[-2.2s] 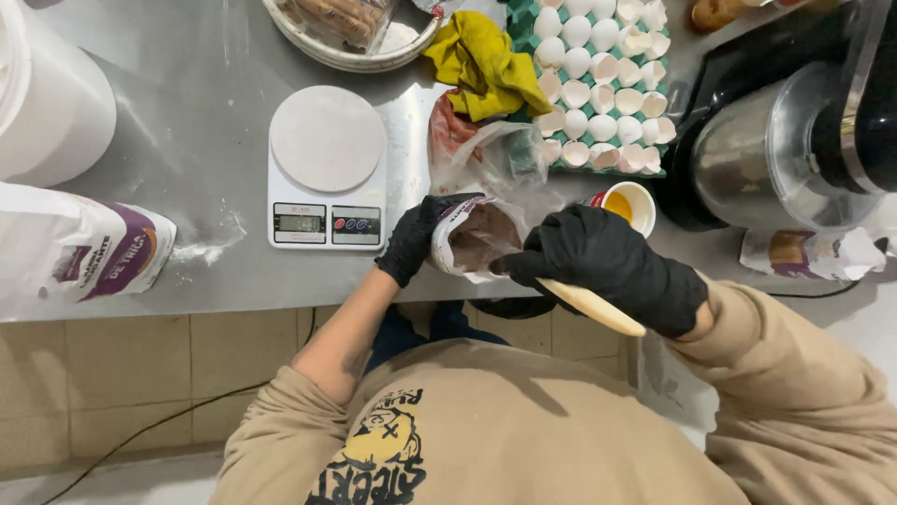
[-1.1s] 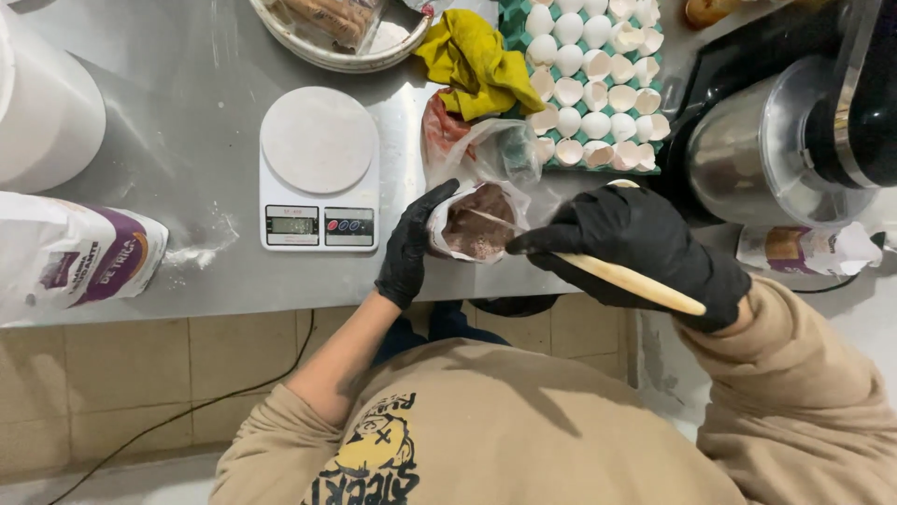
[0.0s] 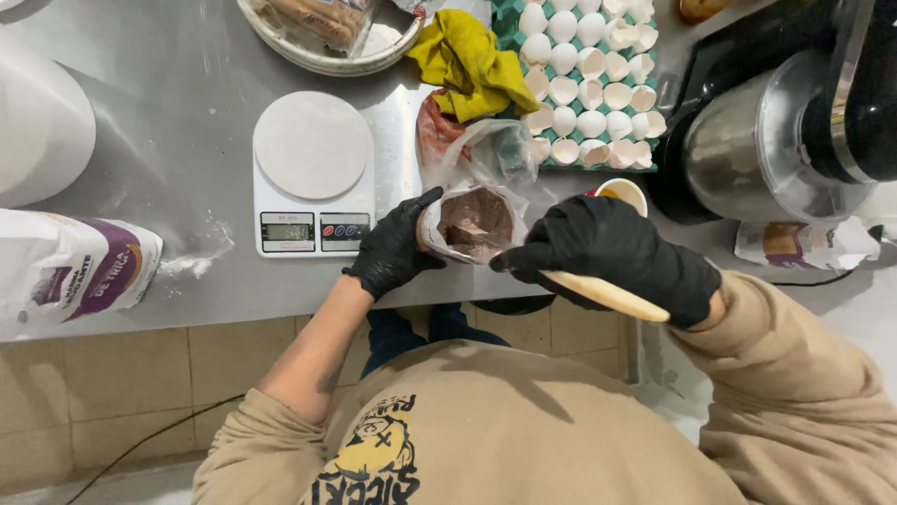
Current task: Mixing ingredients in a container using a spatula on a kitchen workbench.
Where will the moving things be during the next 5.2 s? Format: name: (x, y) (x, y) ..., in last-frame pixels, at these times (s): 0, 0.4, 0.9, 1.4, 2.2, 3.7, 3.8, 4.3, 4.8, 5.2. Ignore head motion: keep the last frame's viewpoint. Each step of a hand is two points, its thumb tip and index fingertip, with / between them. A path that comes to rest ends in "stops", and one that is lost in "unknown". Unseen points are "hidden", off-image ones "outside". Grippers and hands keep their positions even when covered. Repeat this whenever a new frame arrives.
metal spatula with wooden handle: (547, 274) (572, 262) (511, 241) (576, 298) (519, 269) (515, 256) (524, 270) (592, 255) (512, 263) (574, 291)
white and purple bag of brown powder mix: (472, 224) (485, 233) (475, 233) (492, 233) (481, 233) (464, 237) (467, 235) (467, 232) stops
left hand: (443, 267)/(436, 189) (429, 239)/(460, 193) (443, 210)/(464, 193) (442, 204)/(468, 189) (467, 260)/(449, 194) (447, 262)/(450, 198) (447, 262)/(449, 195) (449, 286)/(433, 188) (459, 265)/(447, 194) (460, 262)/(458, 202)
right hand: (543, 264)/(501, 258) (564, 280)/(536, 272) (510, 253)/(490, 246) (569, 284)/(533, 268) (518, 278)/(492, 274) (510, 260)/(495, 251) (522, 263)/(496, 254) (592, 280)/(558, 260) (514, 270)/(493, 264) (564, 276)/(529, 275)

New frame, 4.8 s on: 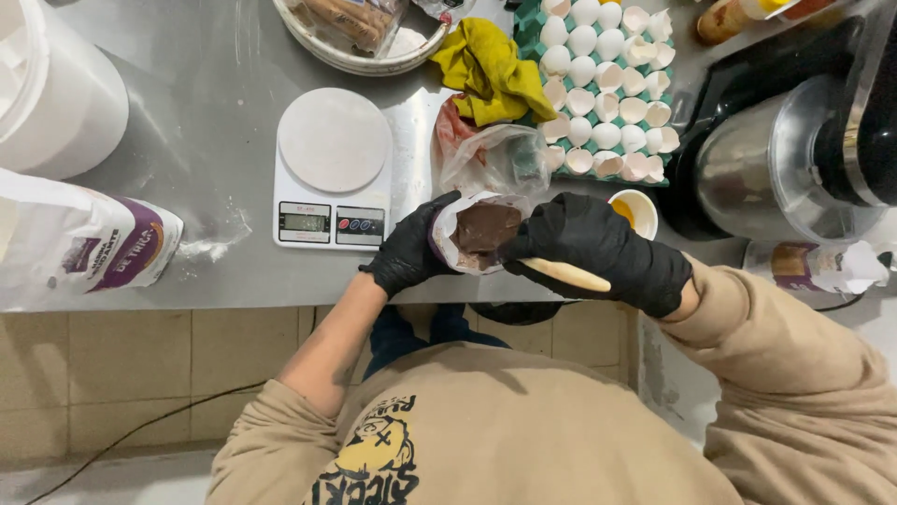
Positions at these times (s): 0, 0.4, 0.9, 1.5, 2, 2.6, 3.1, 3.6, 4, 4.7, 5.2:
metal spatula with wooden handle: (526, 261) (586, 290) (556, 256) (554, 268) (595, 296) (532, 267) (586, 316) (516, 260) (578, 269) (531, 205) (621, 250)
left hand: (470, 264)/(462, 194) (471, 261)/(473, 202) (440, 220)/(467, 186) (440, 192)/(459, 186) (443, 189)/(462, 188) (433, 201)/(455, 202) (428, 191)/(458, 201) stops
right hand: (526, 269)/(506, 261) (577, 274)/(542, 272) (549, 271)/(525, 265) (548, 253)/(517, 252) (582, 291)/(547, 286) (526, 248)/(501, 251) (580, 300)/(536, 295) (507, 264)/(485, 257) (565, 271)/(536, 262) (532, 231)/(508, 222) (600, 262)/(583, 244)

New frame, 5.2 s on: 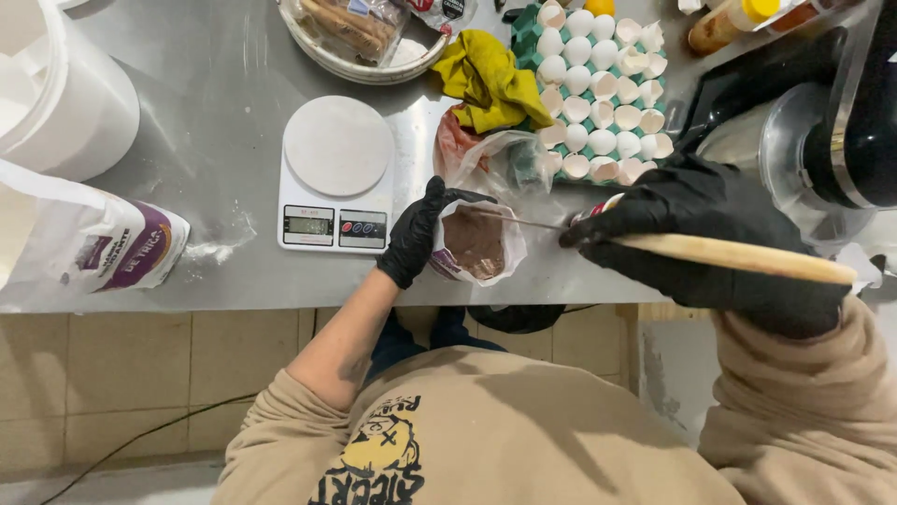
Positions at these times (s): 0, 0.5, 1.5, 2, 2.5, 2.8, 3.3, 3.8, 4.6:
metal spatula with wooden handle: (617, 240) (529, 242) (527, 244) (586, 284) (551, 213) (583, 236) (563, 219) (550, 212) (518, 262)
left hand: (435, 188)/(464, 201) (438, 186)/(470, 199) (443, 190)/(468, 200) (432, 182)/(478, 200) (438, 190)/(465, 202) (434, 189)/(480, 201) (439, 195)/(469, 205) (441, 191)/(471, 203) (476, 283)/(435, 192)
right hand: (597, 252)/(580, 235) (527, 251)/(512, 246) (519, 252)/(505, 244) (572, 293)/(549, 275) (544, 231)/(530, 221) (557, 242)/(548, 228) (560, 225)/(547, 206) (554, 227)/(551, 215) (515, 280)/(499, 270)

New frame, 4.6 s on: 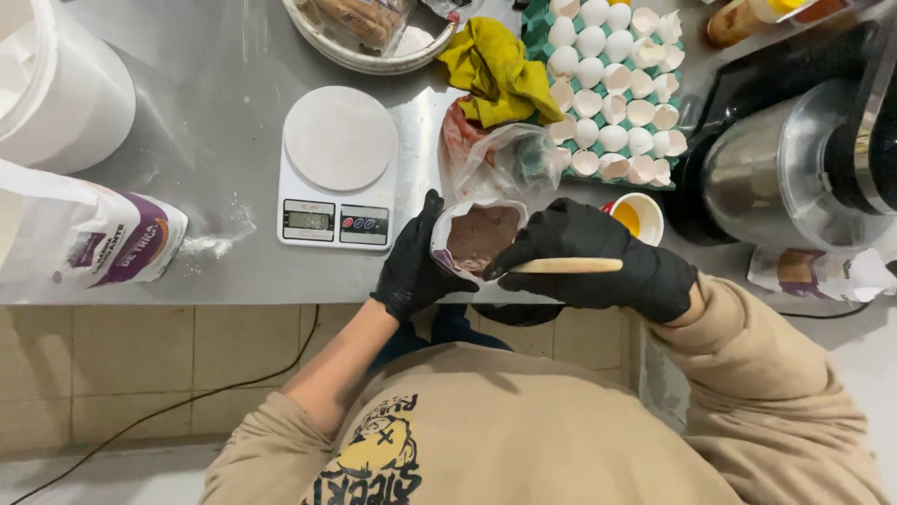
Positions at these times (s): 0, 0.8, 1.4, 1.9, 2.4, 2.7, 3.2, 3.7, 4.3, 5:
metal spatula with wooden handle: (521, 267) (596, 284) (525, 264) (560, 259) (624, 290) (553, 241) (548, 253) (581, 268) (516, 219) (586, 241)
white and purple bag of brown powder mix: (478, 240) (483, 239) (479, 236) (485, 231) (489, 231) (487, 229) (490, 226) (490, 221) (480, 216) (495, 226)
left hand: (478, 283)/(437, 189) (469, 278)/(433, 199) (447, 257)/(463, 194) (443, 185)/(485, 194) (444, 189)/(473, 195) (460, 249)/(456, 195) (497, 258)/(476, 196) (467, 254)/(478, 193) (479, 251)/(466, 181) (469, 258)/(463, 195)
right hand: (518, 284)/(501, 274) (583, 278)/(555, 264) (523, 267)/(500, 267) (554, 255)/(520, 252) (599, 293)/(574, 275) (557, 259)/(537, 254) (548, 248)/(522, 245) (573, 277)/(551, 267) (518, 232)/(500, 225) (586, 254)/(561, 247)

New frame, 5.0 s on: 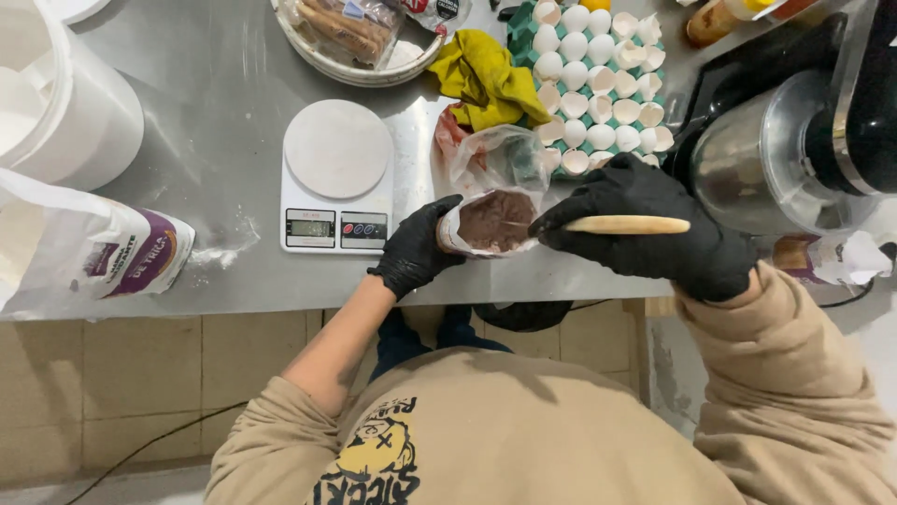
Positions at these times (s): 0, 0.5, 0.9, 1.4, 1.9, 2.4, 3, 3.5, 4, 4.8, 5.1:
metal spatula with wooden handle: (569, 226) (533, 231) (603, 237) (520, 255) (561, 263) (540, 256) (559, 264) (543, 255) (528, 248) (518, 244) (536, 216)
white and purple bag of brown powder mix: (489, 224) (470, 236) (476, 232) (469, 236) (475, 246) (477, 241) (475, 242) (477, 240) (471, 245) (471, 242) (478, 243)
left hand: (465, 256)/(457, 195) (426, 212)/(430, 187) (423, 205)/(447, 195) (425, 194)/(461, 201) (452, 209)/(466, 203) (440, 190)/(470, 206) (449, 201)/(463, 205) (428, 186)/(468, 206) (441, 187)/(475, 212) (454, 181)/(482, 207) (459, 189)/(481, 210)
right hand: (570, 239)/(546, 233) (521, 247)/(510, 236) (609, 260)/(573, 235) (517, 256)/(494, 251) (547, 257)/(527, 251) (539, 273)/(513, 270) (549, 258)/(522, 254) (546, 273)/(518, 270) (516, 246)/(496, 240) (523, 246)/(504, 244) (524, 228)/(507, 212)

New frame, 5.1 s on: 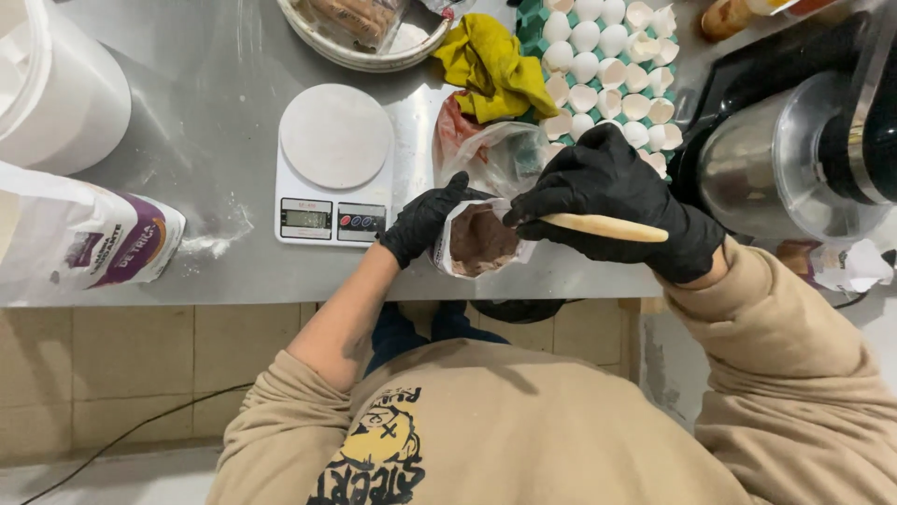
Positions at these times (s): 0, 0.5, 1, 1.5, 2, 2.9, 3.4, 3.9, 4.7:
metal spatula with wooden handle: (547, 219) (628, 257) (542, 224) (582, 278) (586, 229) (543, 198) (605, 245) (532, 198) (638, 256)
left hand: (464, 182)/(485, 204) (446, 170)/(485, 195) (454, 189)/(472, 198) (451, 184)/(480, 196) (451, 188)/(476, 198) (464, 286)/(443, 201) (470, 273)/(433, 198) (469, 282)/(423, 203) (416, 219)/(442, 180)
right hand: (534, 231)/(517, 213) (596, 270)/(582, 245) (529, 235)/(510, 222) (572, 281)/(544, 263) (568, 247)/(548, 228) (523, 209)/(516, 203) (564, 242)/(560, 230) (527, 218)/(511, 210) (606, 267)/(584, 239)

